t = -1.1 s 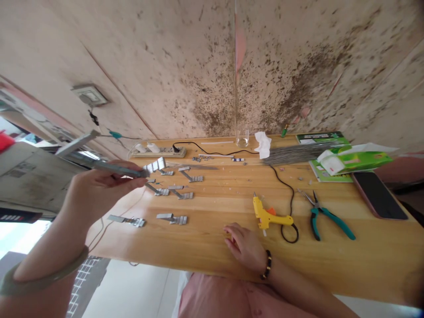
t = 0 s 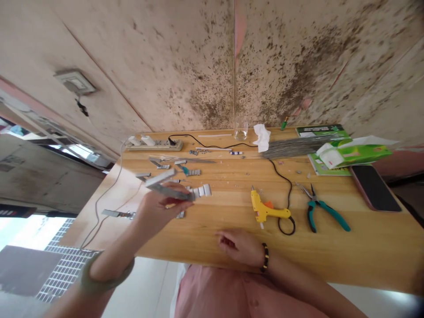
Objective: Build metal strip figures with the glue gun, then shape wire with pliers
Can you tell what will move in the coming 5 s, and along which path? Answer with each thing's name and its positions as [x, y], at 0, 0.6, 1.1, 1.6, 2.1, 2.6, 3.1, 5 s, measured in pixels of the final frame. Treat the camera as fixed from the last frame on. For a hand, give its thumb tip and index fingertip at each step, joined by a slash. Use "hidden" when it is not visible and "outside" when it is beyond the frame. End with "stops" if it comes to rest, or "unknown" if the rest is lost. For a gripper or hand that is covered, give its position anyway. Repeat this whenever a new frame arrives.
large metal strip figure with teal ornament: [176, 191] [92, 132] [191, 194] [212, 213] [210, 212] [206, 208] [202, 207] [112, 196]
left hand: [190, 202]/[189, 198] [143, 150]/[136, 141] [201, 204]/[201, 199] [218, 222]/[219, 219] [217, 220]/[217, 217] [213, 215]/[212, 213] [209, 215]/[209, 212] [122, 200]/[120, 198]
right hand: [222, 245]/[212, 237] [220, 244]/[216, 247] [227, 230]/[225, 215] [226, 222]/[225, 227] [225, 225]/[224, 228] [218, 240]/[220, 242] [222, 235]/[217, 233] [225, 230]/[218, 231]

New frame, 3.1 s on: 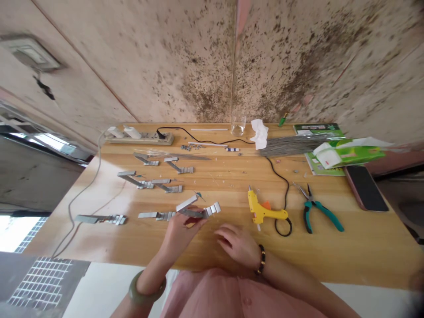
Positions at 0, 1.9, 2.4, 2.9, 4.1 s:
large metal strip figure with teal ornament: [196, 211] [86, 198] [89, 197] hidden [93, 193]
left hand: [204, 218]/[204, 215] [102, 202]/[100, 199] [104, 200]/[105, 197] unknown

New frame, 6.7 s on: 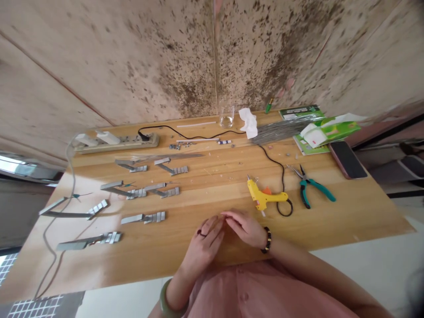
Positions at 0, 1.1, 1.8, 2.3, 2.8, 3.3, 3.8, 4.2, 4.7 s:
left hand: [221, 239]/[226, 233] [203, 230]/[209, 220] [203, 229]/[208, 223] [203, 230]/[208, 224] [200, 228]/[201, 219] [198, 229]/[202, 229] [190, 226]/[192, 226] [193, 225]/[193, 222] [193, 224]/[194, 220]
right hand: [228, 220]/[220, 216] [225, 221]/[226, 223] [222, 185]/[221, 185] [216, 170]/[216, 172] [211, 215]/[212, 216] [203, 229]/[204, 227] [205, 224]/[207, 222] [214, 187]/[211, 185] [212, 175]/[211, 174]

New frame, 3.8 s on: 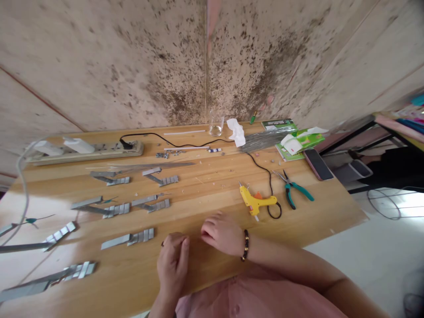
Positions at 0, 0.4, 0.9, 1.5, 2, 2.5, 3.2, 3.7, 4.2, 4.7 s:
left hand: [185, 241]/[187, 241] [188, 239]/[188, 236] [187, 238]/[189, 234] [186, 236]/[181, 223] [190, 239]/[191, 231] [187, 238]/[188, 240] [187, 241]/[187, 235] stops
right hand: [200, 236]/[202, 234] [208, 196]/[204, 195] [204, 184]/[203, 183] [205, 224]/[197, 224] [197, 237]/[193, 238] [198, 249]/[202, 248] [208, 214]/[207, 198] [212, 204]/[210, 191] [209, 215]/[207, 212] [225, 201]/[221, 201]

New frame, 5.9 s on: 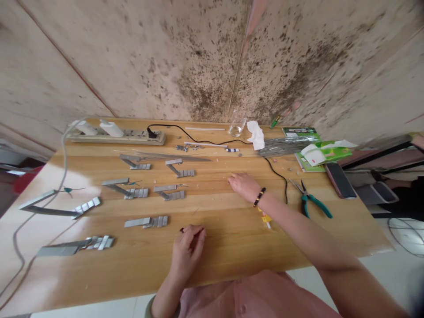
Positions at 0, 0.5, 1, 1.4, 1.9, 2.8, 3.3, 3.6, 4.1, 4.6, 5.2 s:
right hand: [231, 182]/[231, 184] [229, 182]/[229, 184] [202, 184]/[203, 185] [199, 186]/[200, 187] [203, 185]/[204, 186] [195, 146]/[194, 147] [196, 208]/[197, 206] [195, 211]/[197, 210] [218, 171]/[218, 172] [223, 159]/[222, 161] [216, 163]/[217, 158]

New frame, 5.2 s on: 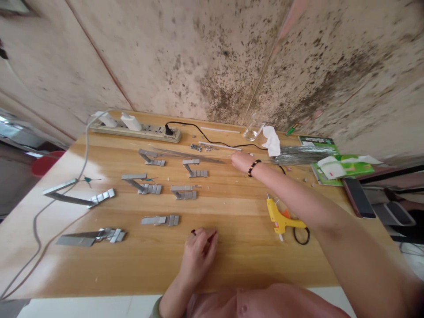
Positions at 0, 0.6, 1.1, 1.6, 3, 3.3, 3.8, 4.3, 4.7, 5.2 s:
right hand: [229, 165]/[230, 161] [214, 145]/[213, 146] [231, 159]/[230, 156] [217, 153]/[217, 148] [230, 166]/[229, 160] [229, 162]/[228, 157] [208, 146]/[210, 142] [229, 164]/[231, 166] [245, 246]/[245, 243] [258, 268]/[251, 262]

